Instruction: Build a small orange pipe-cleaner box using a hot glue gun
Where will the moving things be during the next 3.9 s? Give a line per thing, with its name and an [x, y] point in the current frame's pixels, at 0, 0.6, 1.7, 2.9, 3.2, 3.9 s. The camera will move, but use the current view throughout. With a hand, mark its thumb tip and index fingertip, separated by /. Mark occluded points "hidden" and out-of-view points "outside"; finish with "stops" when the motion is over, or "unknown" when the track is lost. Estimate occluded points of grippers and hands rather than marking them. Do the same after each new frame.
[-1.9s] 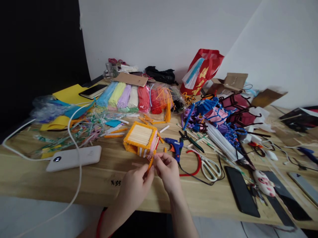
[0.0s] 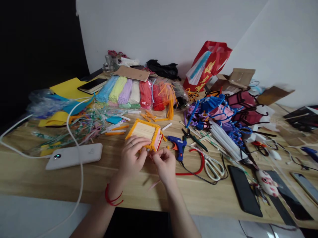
left hand: [144, 146]/[152, 144] [151, 146]/[152, 145] [150, 144]/[151, 147] [151, 145]/[151, 148] [151, 146]/[152, 146] [148, 148]/[150, 147]

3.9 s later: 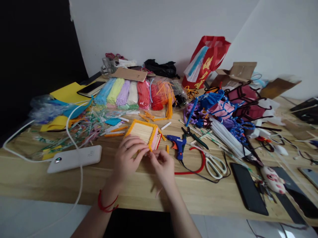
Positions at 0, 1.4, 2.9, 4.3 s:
right hand: [150, 153]/[150, 157] [149, 148]/[154, 132] stops

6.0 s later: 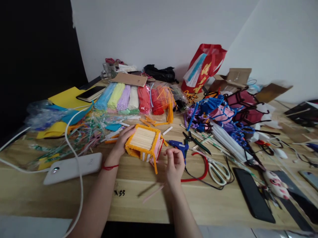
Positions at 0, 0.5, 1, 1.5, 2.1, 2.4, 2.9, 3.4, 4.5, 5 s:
left hand: [135, 130]/[137, 127] [140, 145]/[144, 142] [152, 153]/[158, 154] [156, 156]/[160, 151] [156, 156]/[159, 156] [153, 155]/[158, 157] [160, 170]/[162, 171] [131, 144]/[133, 148] [153, 153]/[157, 153] [152, 152]/[155, 152]
right hand: [170, 151]/[168, 153] [202, 161]/[197, 168] [188, 163]/[189, 159] [169, 168]/[172, 155] [154, 172]/[157, 157] [157, 167]/[161, 160] [157, 166]/[160, 165] [162, 160]/[161, 160] [164, 162]/[159, 163] [216, 157]/[215, 158]

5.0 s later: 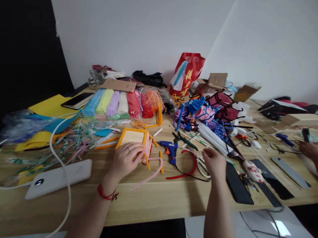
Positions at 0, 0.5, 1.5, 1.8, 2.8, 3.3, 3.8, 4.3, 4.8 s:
white-handled scissors: [201, 163] [201, 163] [186, 166] [166, 152] [159, 178] [160, 175] [161, 169] stops
left hand: [142, 153]/[144, 152] [141, 152]/[145, 152] [139, 155]/[146, 153] [136, 152]/[145, 149] [145, 155]/[146, 149] [141, 151]/[143, 150] [154, 147]/[157, 146] stops
right hand: [202, 153]/[202, 154] [205, 168]/[205, 164] [183, 167]/[186, 160] [173, 157]/[171, 152] [152, 172]/[150, 183] [153, 167]/[152, 178] [155, 164]/[154, 176] [150, 166]/[159, 174] [152, 166]/[162, 174]

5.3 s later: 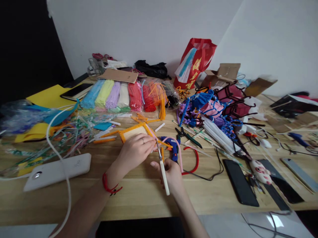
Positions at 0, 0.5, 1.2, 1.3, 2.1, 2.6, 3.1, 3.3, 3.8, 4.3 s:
white-handled scissors: [162, 167] [161, 167] [164, 164] [163, 163] [166, 164] [164, 176] [157, 173] [157, 173] [156, 176] [156, 176]
left hand: [155, 145]/[157, 144] [154, 145]/[158, 144] [154, 146]/[157, 143] [154, 146]/[157, 143] [153, 145]/[157, 143] [157, 141]/[157, 144] [157, 141]/[156, 139] [157, 140]/[157, 139] [149, 141]/[150, 132] [129, 132]/[128, 124]
right hand: [152, 164]/[163, 170] [152, 163]/[159, 171] [152, 165]/[160, 169] [152, 165]/[161, 170] [157, 164]/[163, 171] [158, 173]/[162, 182] [162, 182]/[159, 178] [160, 181]/[157, 174] [159, 160]/[156, 153] [155, 147]/[151, 141]

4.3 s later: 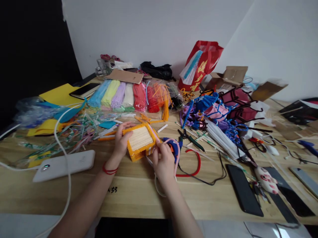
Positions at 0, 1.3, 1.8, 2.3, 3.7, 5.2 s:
orange pipe-cleaner and stick box: [140, 141] [127, 137] [134, 135] [141, 135] stops
left hand: [133, 132]/[132, 124] [113, 120]/[119, 130] [116, 123]/[120, 127] [127, 132]/[128, 125] [139, 154]/[143, 154] [143, 149]/[145, 150]
right hand: [157, 148]/[153, 141] [165, 156]/[162, 154] [157, 156]/[152, 160] [149, 158]/[143, 155] [146, 158]/[142, 156] [148, 154]/[147, 154]

